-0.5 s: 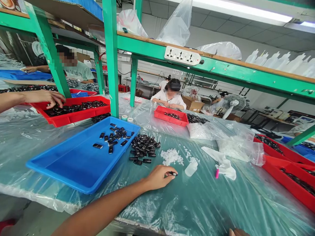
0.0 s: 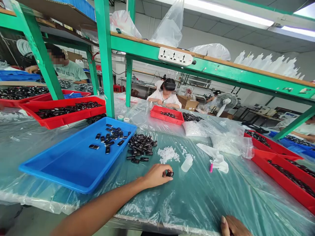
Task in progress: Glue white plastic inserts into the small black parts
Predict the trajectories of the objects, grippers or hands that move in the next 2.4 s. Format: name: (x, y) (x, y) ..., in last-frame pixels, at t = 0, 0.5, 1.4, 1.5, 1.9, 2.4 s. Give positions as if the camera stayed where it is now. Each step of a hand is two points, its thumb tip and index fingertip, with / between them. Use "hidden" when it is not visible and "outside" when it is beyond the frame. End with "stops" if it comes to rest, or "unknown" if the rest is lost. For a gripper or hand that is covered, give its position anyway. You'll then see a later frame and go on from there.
translucent glue squeeze bottle: (187, 164) (187, 164) (190, 156) (190, 158) (187, 165) (186, 167)
small black plastic part: (169, 174) (167, 171) (171, 166) stops
left hand: (172, 179)/(173, 175) (171, 177)/(172, 173) (176, 170)/(174, 167) stops

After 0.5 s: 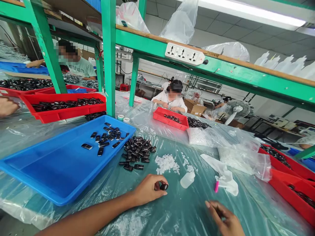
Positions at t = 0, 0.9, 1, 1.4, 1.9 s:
translucent glue squeeze bottle: (188, 180) (192, 171) (192, 173) (188, 181) (187, 183)
small black plastic part: (163, 186) (168, 181) stops
left hand: (167, 195)/(168, 190) (174, 186)/(172, 181) (174, 186)/(172, 181) (175, 187)/(172, 181) (175, 189)/(171, 182)
right hand: (203, 203)/(203, 199) (197, 173)/(192, 177) (196, 174)/(192, 178) (193, 175)/(185, 176) (190, 177)/(184, 178)

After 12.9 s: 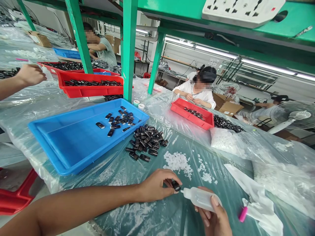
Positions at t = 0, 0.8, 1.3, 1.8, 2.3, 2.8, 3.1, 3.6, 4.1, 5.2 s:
translucent glue squeeze bottle: (202, 199) (202, 200) (202, 201) (211, 187) (203, 189) stops
small black plastic part: (175, 186) (174, 186) (173, 185) (175, 187) (173, 172) (164, 154) (164, 155) (164, 157) (168, 165) (172, 178)
tiny white plastic insert: hidden hidden hidden hidden hidden hidden hidden hidden (177, 183) (177, 174)
left hand: (178, 192)/(184, 187) (178, 193)/(184, 186) (179, 193)/(186, 186) (177, 191)/(187, 186) (178, 177)/(179, 179) (169, 156)/(171, 156) (168, 158)/(172, 158) (169, 160)/(173, 159) (174, 168)/(176, 174) (178, 181)/(170, 192)

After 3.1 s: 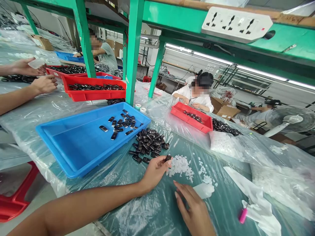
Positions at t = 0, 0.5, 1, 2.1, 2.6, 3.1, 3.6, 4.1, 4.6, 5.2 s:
small black plastic part: (167, 158) (167, 160) (172, 167) (176, 180) (169, 166) (174, 171) (177, 180) (181, 184) (180, 183) (177, 185)
tiny white plastic insert: hidden hidden (180, 185) (180, 176) (181, 176) (183, 177) (184, 177) (183, 181) (183, 180) hidden
left hand: (172, 161)/(174, 160) (173, 162)/(176, 161) (177, 170)/(179, 176) (182, 183)/(174, 194) (176, 167)/(175, 175) (179, 172)/(179, 180) (181, 173)/(182, 189) (184, 184)/(182, 197) (182, 182)/(181, 196) (184, 180)/(185, 193)
right hand: (179, 194)/(174, 182) (172, 177)/(169, 175) (181, 185)/(181, 183) (185, 185)/(182, 177) (191, 180)/(186, 172) (181, 182)/(178, 173) (187, 182)/(185, 177) (188, 183)/(185, 176) (186, 186)/(184, 178) (184, 186)/(183, 178)

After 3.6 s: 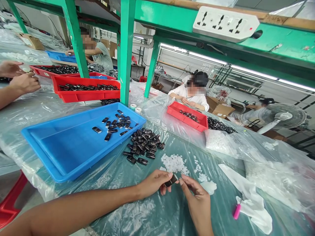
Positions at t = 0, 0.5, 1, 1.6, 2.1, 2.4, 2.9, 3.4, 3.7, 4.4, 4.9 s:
small black plastic part: (171, 180) (175, 183) (174, 183) (172, 185) (172, 186) (174, 173) (125, 150) (90, 133) stops
small black plastic part: hidden hidden hidden hidden hidden hidden hidden hidden (167, 164) (166, 167) (168, 171)
left hand: (175, 173)/(176, 189) (178, 184)/(176, 197) (176, 181)/(175, 196) (177, 180)/(179, 193) (176, 181)/(179, 193) (179, 174)/(179, 178) (120, 129)/(117, 122) (150, 165)/(151, 165) (170, 158)/(174, 165) (172, 165)/(169, 166) (169, 165)/(173, 172)
right hand: (181, 182)/(180, 177) (182, 182)/(180, 176) (180, 185)/(179, 177) (178, 185)/(178, 177) (179, 185)/(178, 180) (182, 183)/(182, 174) (184, 193)/(180, 186) (188, 204)/(182, 197) (197, 203)/(193, 195) (215, 195)/(214, 177) (203, 190)/(204, 187)

